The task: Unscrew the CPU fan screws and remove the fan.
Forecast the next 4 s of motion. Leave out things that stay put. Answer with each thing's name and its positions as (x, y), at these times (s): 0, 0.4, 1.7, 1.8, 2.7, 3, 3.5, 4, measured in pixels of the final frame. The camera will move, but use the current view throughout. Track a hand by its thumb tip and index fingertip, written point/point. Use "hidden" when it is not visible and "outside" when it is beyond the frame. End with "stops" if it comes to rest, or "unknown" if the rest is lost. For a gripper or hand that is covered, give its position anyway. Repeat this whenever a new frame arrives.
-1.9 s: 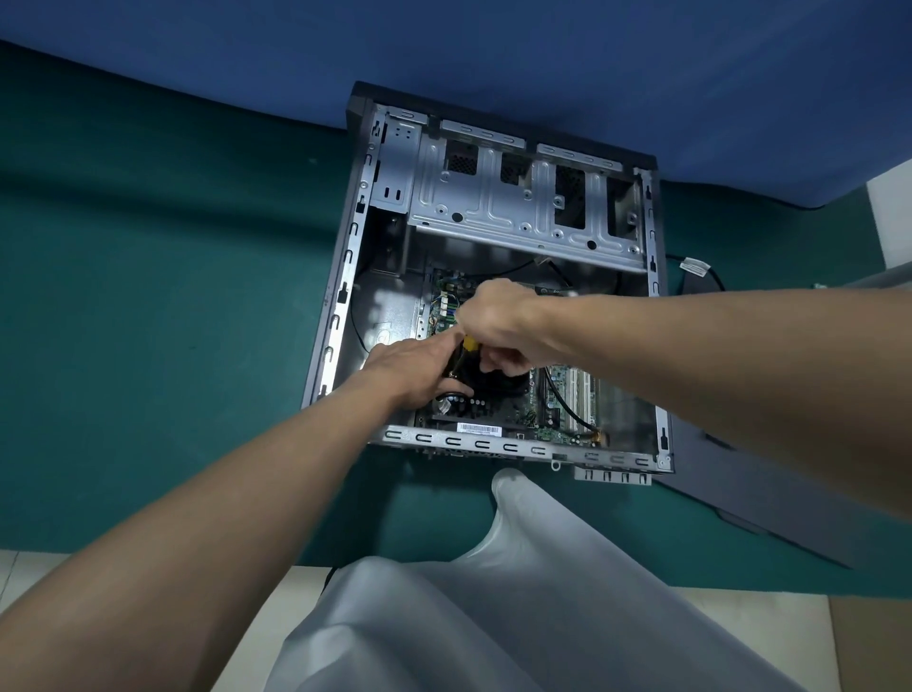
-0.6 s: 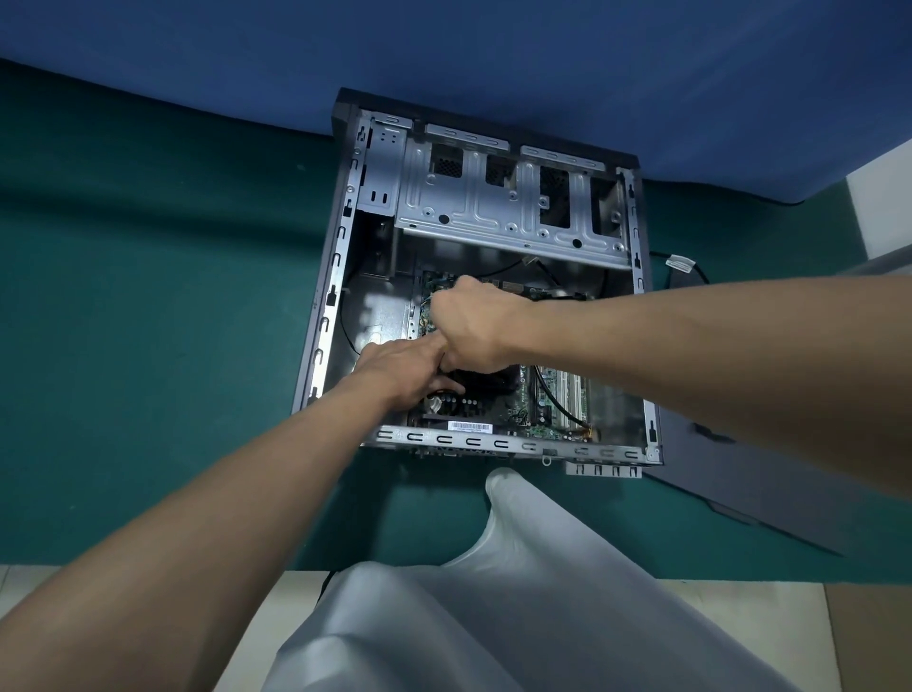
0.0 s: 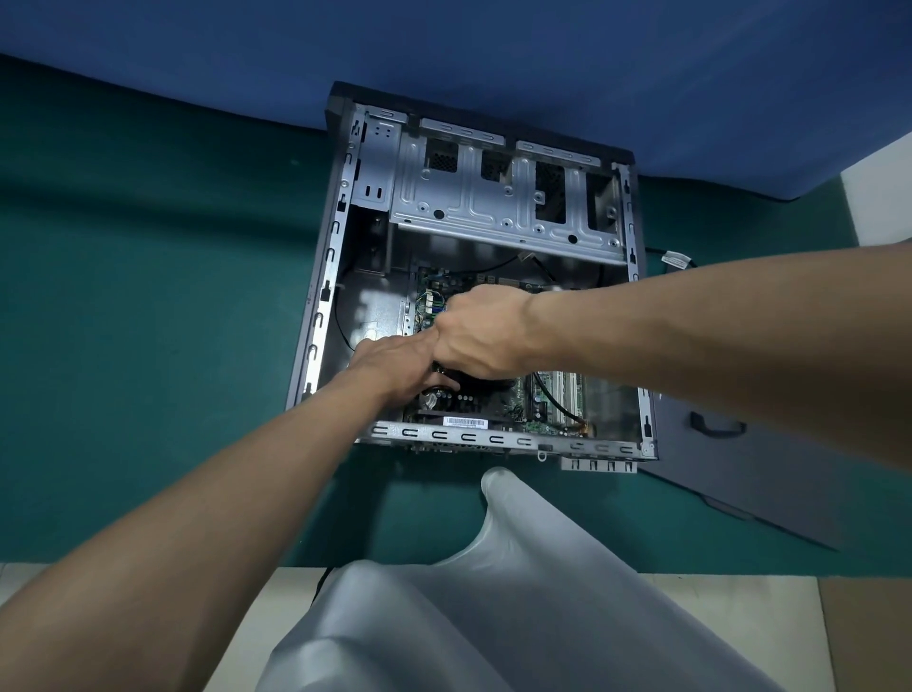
yellow-handled screwdriver: hidden (451, 348) (454, 328) (447, 338) (663, 271) (680, 346) (626, 378) (640, 393)
black CPU fan with purple hub: (479, 382) (482, 369) (484, 355) (485, 353) (483, 346) (482, 348) (477, 359) (478, 358)
left hand: (460, 377)/(446, 344) (460, 377)/(455, 331) (465, 369)/(450, 330) (464, 373)/(454, 322) (477, 378)/(472, 294) (492, 379)/(490, 296) (489, 394)/(489, 312) (411, 334)/(399, 328)
right hand: (432, 358)/(465, 353) (459, 332)/(454, 352) (456, 306)/(463, 330) (452, 310)/(461, 320) (651, 274)/(641, 291) (672, 345)/(662, 363) (629, 386)/(626, 384) (685, 290)/(681, 290)

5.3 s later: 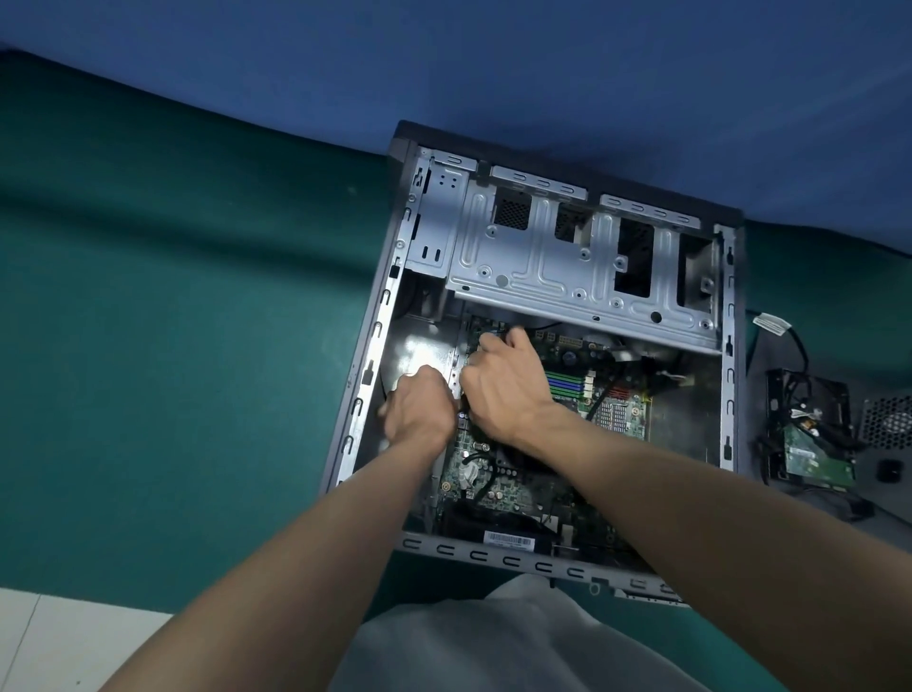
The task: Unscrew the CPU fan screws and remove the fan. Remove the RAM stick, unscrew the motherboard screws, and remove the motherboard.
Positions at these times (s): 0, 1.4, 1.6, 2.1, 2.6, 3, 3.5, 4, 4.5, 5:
black CPU fan with purple hub: hidden (738, 413) (859, 460) (755, 537) (799, 542) (825, 536) stops
green RAM stick: (564, 377) (564, 377) (564, 377) (564, 377) (564, 377) (564, 377) (564, 377) (537, 368) (527, 362) (844, 379)
left hand: (416, 390)/(437, 401) (528, 380)/(525, 371) (594, 423)/(568, 414) (575, 436)/(554, 423) (592, 404)/(551, 439) (577, 455)/(549, 445) (485, 354)/(481, 364) (468, 348)/(474, 353) (468, 342)/(458, 343) (536, 380)/(520, 342)
right hand: (473, 386)/(487, 397) (734, 493)/(756, 353) (856, 494)/(909, 410) (747, 534)/(813, 544) (818, 474)/(871, 484) (567, 375)/(559, 345) (618, 379)/(617, 387) (606, 373)/(608, 383) (586, 370)/(567, 368) (823, 424)/(827, 429)

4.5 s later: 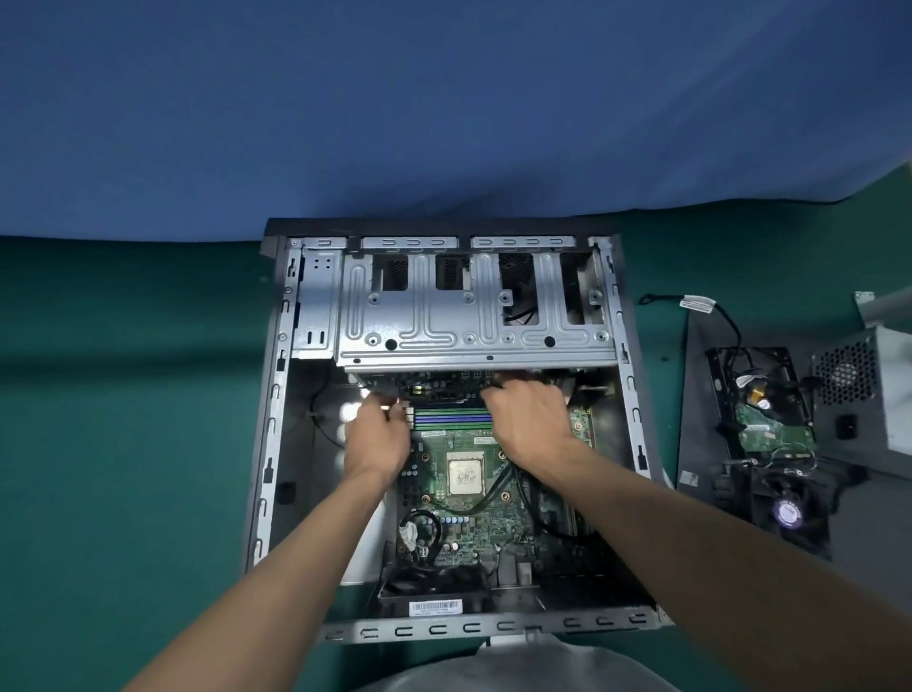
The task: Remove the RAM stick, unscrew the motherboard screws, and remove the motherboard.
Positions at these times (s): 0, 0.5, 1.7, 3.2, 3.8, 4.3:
green RAM stick: (450, 408) (711, 370) (657, 391) stops
black front-panel cable: (529, 507) (529, 507) (521, 470) (492, 451) (418, 442) (420, 430)
left hand: (392, 400)/(388, 402) (464, 422)/(444, 388) (581, 540)/(575, 531) (580, 517)/(561, 516) (509, 487)/(494, 473) (579, 412)/(573, 391)
right hand: (511, 401)/(496, 402) (714, 418)/(718, 423) (668, 449)/(642, 480) (657, 447)/(642, 498) (663, 453)/(637, 505) (644, 377)/(623, 430)

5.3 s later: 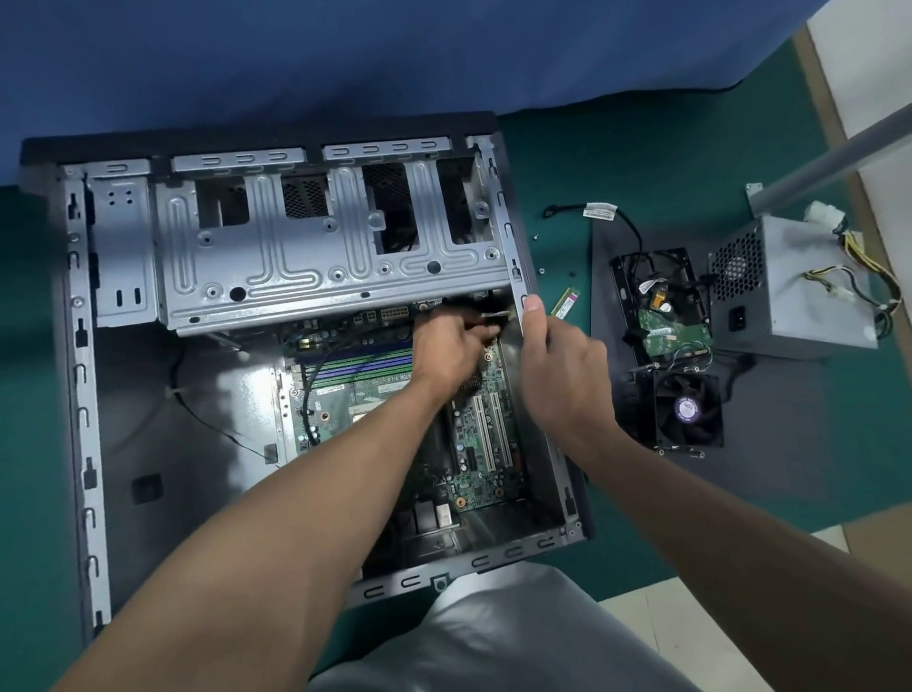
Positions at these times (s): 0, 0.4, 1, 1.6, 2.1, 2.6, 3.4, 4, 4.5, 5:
black cable with white label: (452, 379) (452, 379) (452, 379) hidden hidden hidden hidden hidden (436, 403) (435, 404)
left hand: (484, 331)/(488, 341) (493, 324)/(489, 332) (358, 344)/(405, 296) (448, 320)/(454, 325) (467, 318)/(471, 308) (477, 304)/(476, 326) (457, 323)/(461, 332) (492, 342)/(486, 339) (406, 446)/(400, 412) (367, 464)/(390, 403)
right hand: (530, 301)/(527, 350) (532, 297)/(526, 357) (535, 294)/(530, 366) (532, 297)/(527, 363) (529, 304)/(534, 358) (530, 305)/(533, 360) (539, 307)/(525, 324) (534, 296)/(527, 356) (534, 323)/(551, 298) (438, 470)/(450, 465)

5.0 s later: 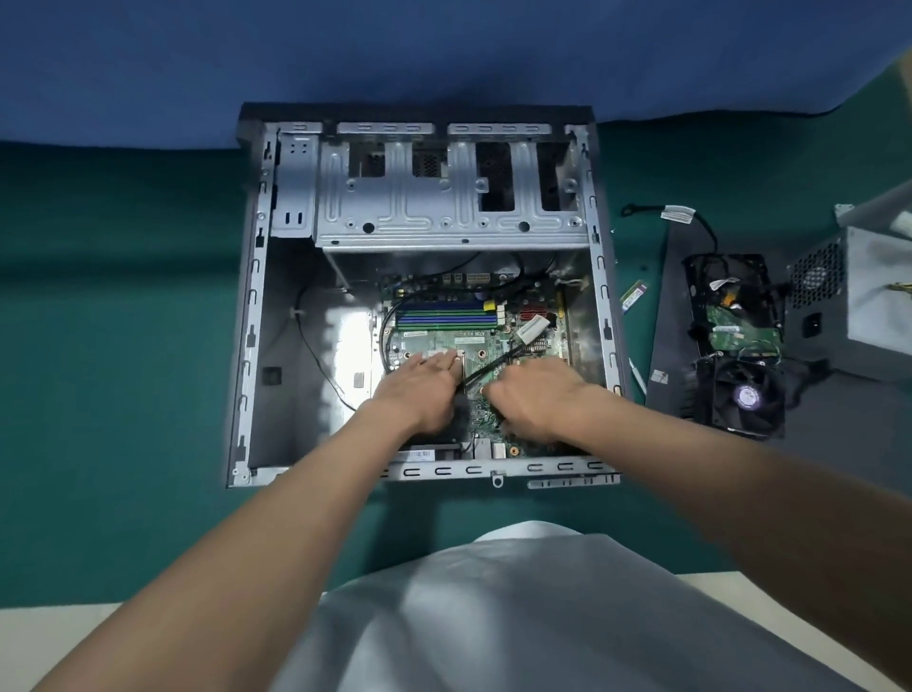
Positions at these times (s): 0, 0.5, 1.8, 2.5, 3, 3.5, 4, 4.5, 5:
black front-panel cable: (385, 331) (385, 331) (385, 331) hidden hidden (384, 297) (431, 311) stops
black cable with white label: (503, 357) (504, 359) (497, 376) stops
left hand: (438, 397)/(464, 351) (445, 398)/(457, 370) (428, 364)/(436, 342) (391, 342)/(388, 305) (402, 363)/(388, 304) (398, 364)/(388, 301) (440, 367)/(409, 297) (518, 393)/(502, 328) (522, 389)/(502, 329)
right hand: (500, 410)/(511, 406) (498, 401)/(511, 421) (514, 401)/(500, 408) (394, 289)/(400, 294) (400, 291)/(398, 300) (422, 287)/(417, 289) (509, 352)/(490, 346) (657, 331)/(648, 324) (633, 370)/(638, 359)

